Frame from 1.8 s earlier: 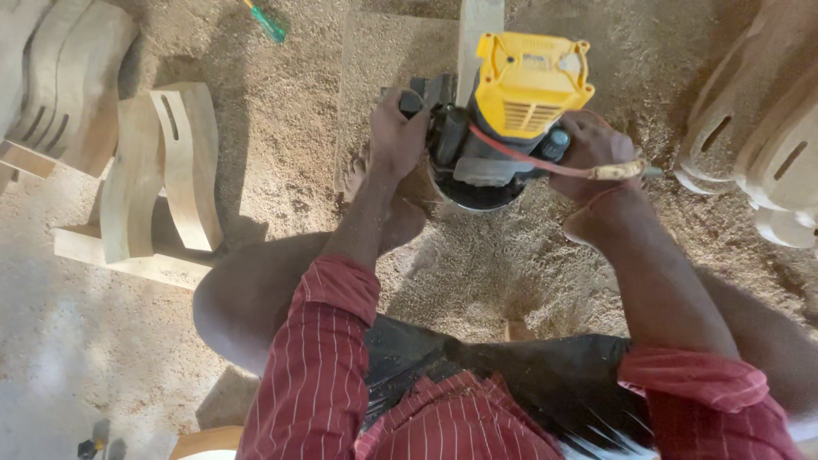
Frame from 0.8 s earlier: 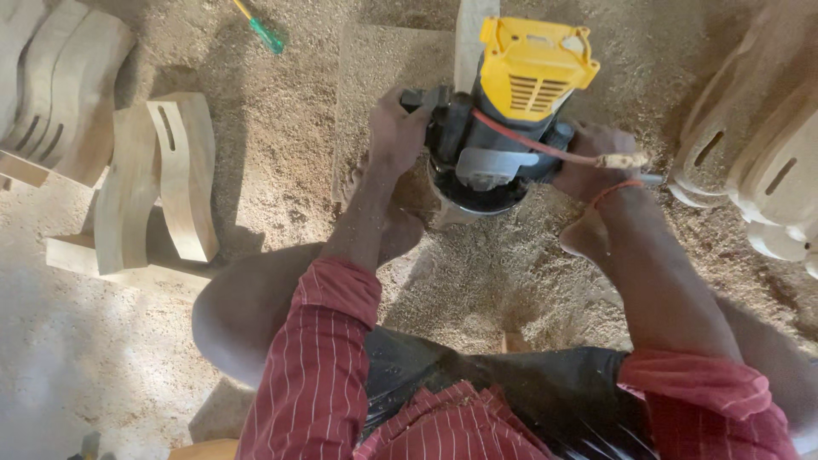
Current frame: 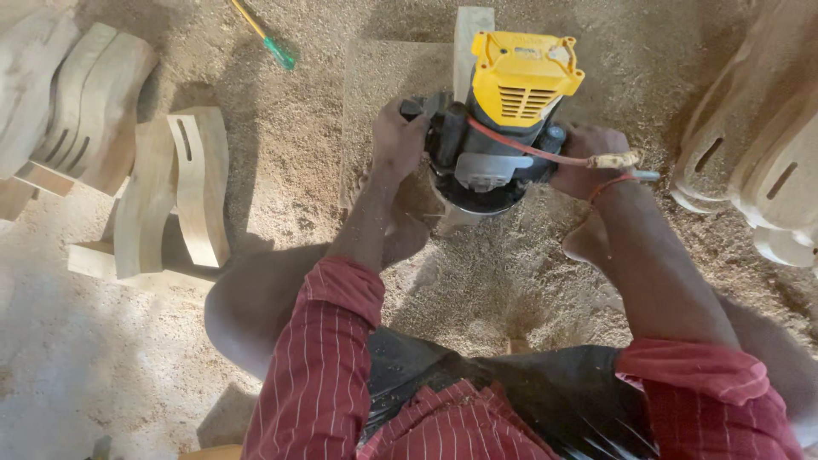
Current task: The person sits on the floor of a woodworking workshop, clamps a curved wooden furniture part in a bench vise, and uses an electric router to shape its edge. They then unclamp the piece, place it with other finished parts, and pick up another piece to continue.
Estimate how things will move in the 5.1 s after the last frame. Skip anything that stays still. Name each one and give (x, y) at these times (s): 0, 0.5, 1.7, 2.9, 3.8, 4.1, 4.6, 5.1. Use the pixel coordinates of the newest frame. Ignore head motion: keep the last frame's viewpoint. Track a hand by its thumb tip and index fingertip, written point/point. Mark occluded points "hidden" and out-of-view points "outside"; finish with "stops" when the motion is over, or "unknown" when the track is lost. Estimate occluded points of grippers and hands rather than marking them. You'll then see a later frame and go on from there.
yellow and black electric router: (505, 121) (508, 168) (503, 166) (509, 155) (508, 146) (503, 143) (509, 121) (509, 149)
left hand: (422, 120)/(418, 115) (424, 154)/(420, 147) (424, 151)/(419, 144) (423, 145)/(420, 137) (426, 135)/(420, 132) (422, 134)/(417, 127) (424, 115)/(418, 111) (424, 142)/(419, 131)
right hand: (551, 167)/(557, 139) (517, 189)/(521, 150) (527, 195)/(515, 147) (522, 181)/(509, 143) (529, 186)/(524, 141) (517, 172)/(528, 121) (536, 158)/(556, 119) (507, 176)/(517, 134)

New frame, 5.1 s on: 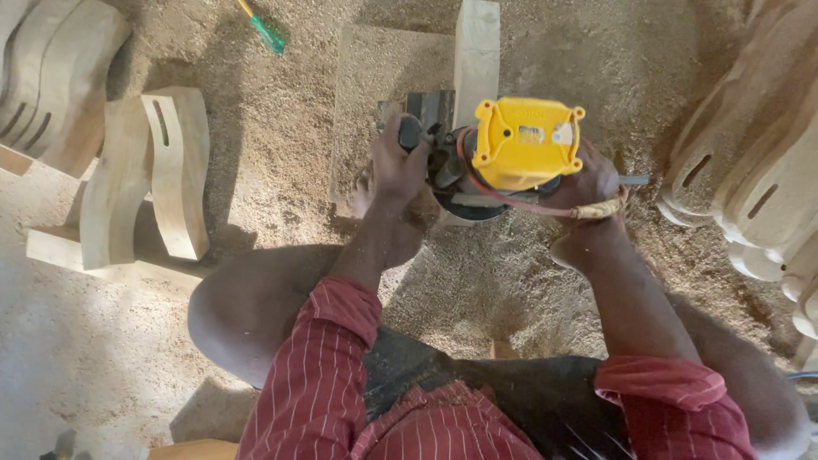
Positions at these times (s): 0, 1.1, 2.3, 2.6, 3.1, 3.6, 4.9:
yellow and black electric router: (507, 156) (504, 163) (513, 141) (505, 150) (514, 95) (513, 123) (510, 138)
left hand: (420, 142)/(416, 130) (420, 141)/(416, 132) (427, 124)/(419, 114) (423, 126)/(416, 119) (424, 86)/(419, 82) (425, 111)/(418, 105) (427, 117)/(421, 111)
right hand: (504, 184)/(517, 142) (512, 184)/(518, 138) (517, 174)/(529, 139) (513, 174)/(521, 140) (551, 149)/(561, 111) (521, 163)/(537, 126) (511, 169)/(526, 132)

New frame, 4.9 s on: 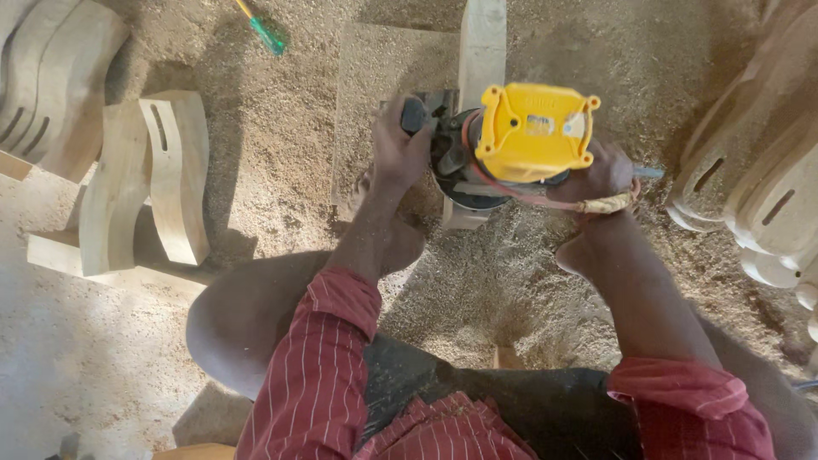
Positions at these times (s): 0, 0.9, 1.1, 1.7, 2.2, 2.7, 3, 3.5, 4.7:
yellow and black electric router: (515, 143) (500, 202) (503, 200) (513, 152) (504, 202) (505, 141) (495, 192) (560, 169) (663, 233)
left hand: (430, 121)/(423, 115) (416, 164)/(412, 155) (420, 161)/(413, 151) (427, 123)/(422, 105) (424, 155)/(415, 148) (420, 105)/(418, 97) (415, 148)/(415, 141) (450, 105)/(442, 104) (580, 150)/(567, 167)
right hand: (516, 175)/(531, 136) (524, 213)/(527, 190) (523, 212)/(525, 185) (531, 176)/(537, 142) (524, 210)/(529, 182) (540, 160)/(549, 136) (526, 203)/(539, 181) (581, 182)/(615, 132) (644, 264)/(638, 249)

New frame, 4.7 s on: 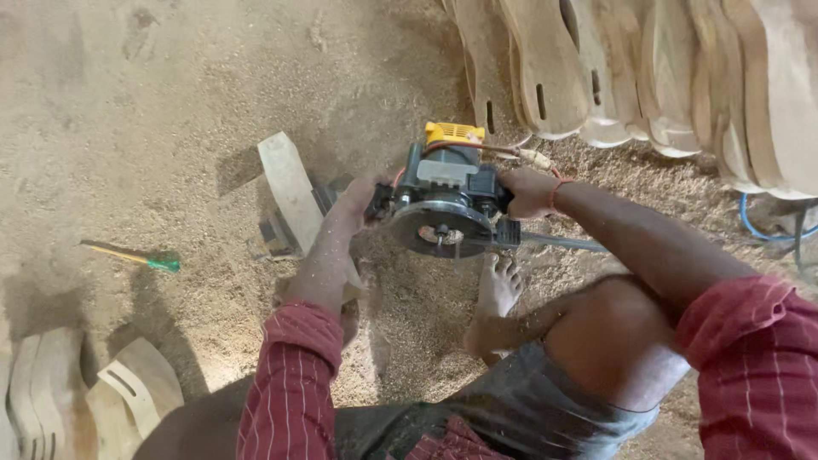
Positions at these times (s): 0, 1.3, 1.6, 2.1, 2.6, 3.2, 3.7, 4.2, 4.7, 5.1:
yellow and black electric router: (447, 192) (474, 209) stops
metal vise handle rod: hidden (363, 198) (363, 198) (363, 198) (363, 198) (363, 198) (363, 198) (363, 198) (373, 207) (378, 210)
left hand: (388, 176)/(391, 192) (297, 227)/(300, 227) (309, 276)/(308, 277) (347, 264)/(341, 272) (342, 262)/(334, 271) (330, 282)/(334, 282) (334, 278)/(332, 282) (349, 240)/(298, 222) (351, 231)/(302, 198) (350, 234)/(303, 200)
right hand: (513, 206)/(503, 199) (546, 217)/(535, 206) (544, 203)/(535, 191) (612, 273)/(608, 265) (537, 340)/(535, 337) (526, 342)/(529, 342) (539, 331)/(551, 328) (467, 284)/(469, 273) (383, 210)/(385, 216) (391, 217)/(389, 222)

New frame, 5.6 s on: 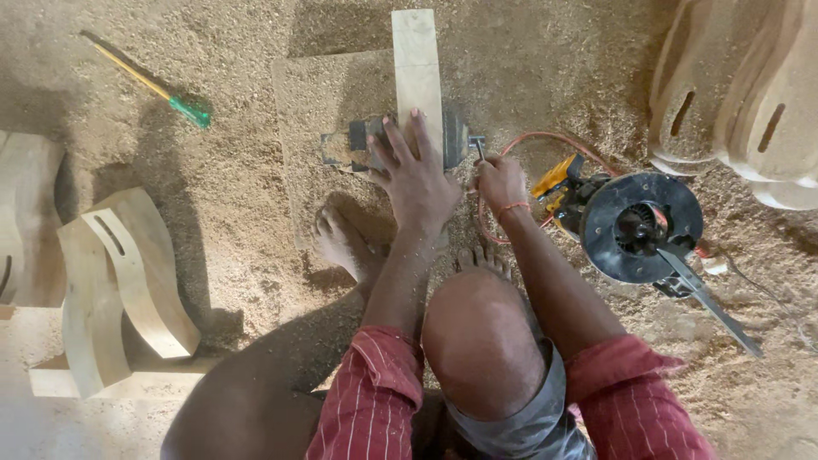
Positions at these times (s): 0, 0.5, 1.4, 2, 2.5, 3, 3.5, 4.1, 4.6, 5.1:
metal vise handle rod: (482, 156) (483, 158) (479, 159) (480, 166) (478, 169) (476, 166) (501, 173) (502, 100) (489, 110) (483, 162)
left hand: (442, 175)/(411, 111) (446, 176)/(411, 112) (448, 145)/(386, 92) (444, 149)/(387, 96) (443, 149)/(387, 97) (441, 145)/(388, 97) (451, 139)/(395, 97) (457, 139)/(396, 91) stops
right hand: (483, 166)/(474, 169) (485, 170)/(475, 171) (468, 175)/(476, 170) (471, 181)/(474, 181) (469, 186)/(473, 186) (468, 165)/(472, 171) (486, 196)/(495, 168) (512, 85)/(503, 98) (493, 107)/(488, 119) (495, 179)/(496, 168)

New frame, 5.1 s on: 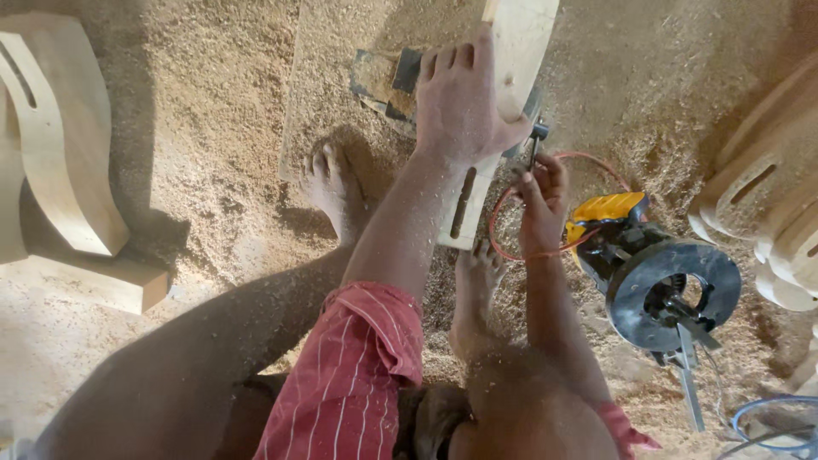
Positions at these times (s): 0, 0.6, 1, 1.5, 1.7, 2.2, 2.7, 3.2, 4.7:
metal vise handle rod: (533, 156) (508, 162) (555, 167) (585, 116) (579, 95) (528, 164) (509, 168) (593, 129) (513, 143)
left hand: (516, 115)/(477, 20) (513, 113)/(476, 18) (514, 113)/(477, 26) (517, 117)/(477, 24) (518, 119)/(480, 26) (518, 115)/(479, 23) (517, 116)/(477, 23) (519, 117)/(476, 20) (493, 109)/(458, 29)
right hand: (530, 175)/(537, 164) (480, 178)/(491, 174) (558, 180)/(551, 167) (607, 97)/(588, 111) (604, 68)/(587, 83) (518, 197)/(517, 189) (480, 206)/(485, 197) (630, 118)/(605, 126) (494, 168)/(502, 164)

